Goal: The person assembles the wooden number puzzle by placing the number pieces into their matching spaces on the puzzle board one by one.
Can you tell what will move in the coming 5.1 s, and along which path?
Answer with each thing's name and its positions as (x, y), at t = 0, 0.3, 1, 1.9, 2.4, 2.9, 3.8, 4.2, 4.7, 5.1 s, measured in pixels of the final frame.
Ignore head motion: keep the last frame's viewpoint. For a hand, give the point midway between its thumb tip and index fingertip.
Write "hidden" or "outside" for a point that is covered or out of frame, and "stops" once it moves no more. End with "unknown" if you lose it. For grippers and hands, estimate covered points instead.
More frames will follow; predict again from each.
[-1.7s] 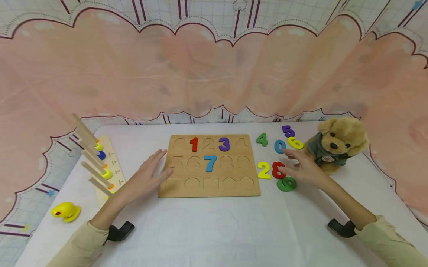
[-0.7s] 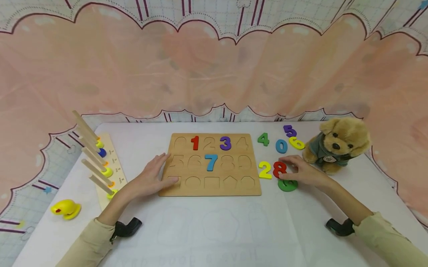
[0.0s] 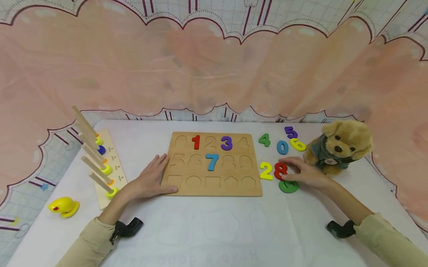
red wooden number 8: (281, 171) (280, 171) (281, 170) (281, 170) (281, 170) (281, 169) (282, 169) (281, 169) (281, 166) (275, 162)

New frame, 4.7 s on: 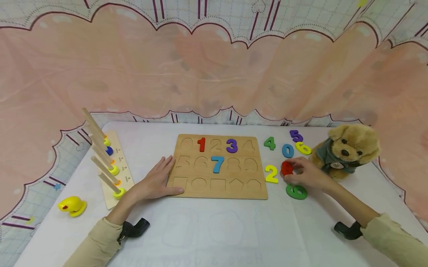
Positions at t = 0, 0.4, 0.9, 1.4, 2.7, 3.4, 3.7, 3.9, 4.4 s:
red wooden number 8: (287, 169) (280, 165) (256, 169) (238, 165) (234, 166) stops
right hand: (280, 169) (274, 167) (248, 169) (231, 166) (226, 165) (251, 162) (265, 164) (269, 168) (269, 172)

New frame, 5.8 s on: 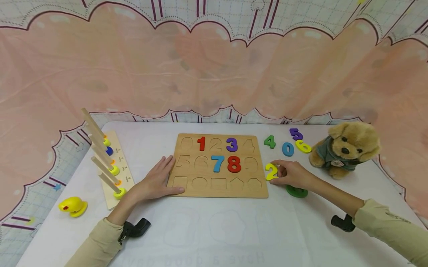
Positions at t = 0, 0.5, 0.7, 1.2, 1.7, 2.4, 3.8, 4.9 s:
yellow wooden number 2: (272, 171) (274, 164) (269, 155) (245, 146) (219, 143) (214, 144) stops
right hand: (266, 173) (269, 164) (265, 157) (240, 147) (215, 143) (210, 146) (284, 163) (291, 190)

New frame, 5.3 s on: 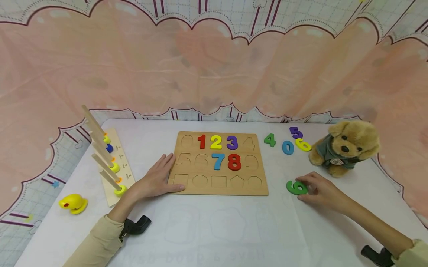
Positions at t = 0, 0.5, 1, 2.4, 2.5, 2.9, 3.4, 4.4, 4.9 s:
green wooden number 9: (297, 188) (294, 182) (268, 154) (252, 161) stops
right hand: (292, 189) (290, 183) (266, 157) (247, 153) (246, 154) (244, 157) (244, 159) (243, 156) (269, 140)

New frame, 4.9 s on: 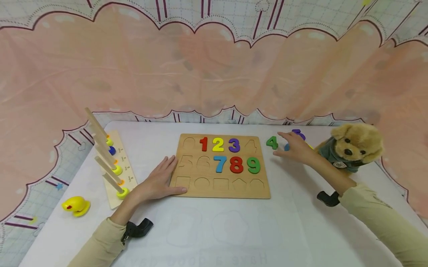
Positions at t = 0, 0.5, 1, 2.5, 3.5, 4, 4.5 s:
green wooden number 4: (272, 142) (272, 142) (272, 142) (257, 143) (251, 146) stops
right hand: (271, 143) (279, 141) (271, 144) (254, 148) (246, 151) (245, 147) (249, 139)

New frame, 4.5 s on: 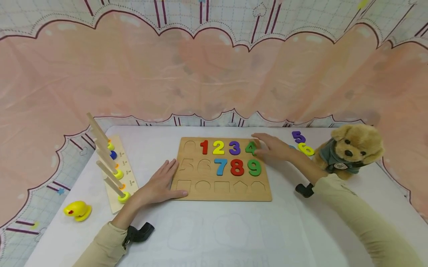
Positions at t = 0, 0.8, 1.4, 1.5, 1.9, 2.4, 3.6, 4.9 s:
blue wooden number 0: (290, 150) (290, 150) (290, 150) (290, 150) (291, 152) (291, 152) (252, 150) (187, 146)
right hand: (250, 141) (280, 128) (286, 137) (284, 141) (282, 150) (283, 151) (243, 150) (181, 146)

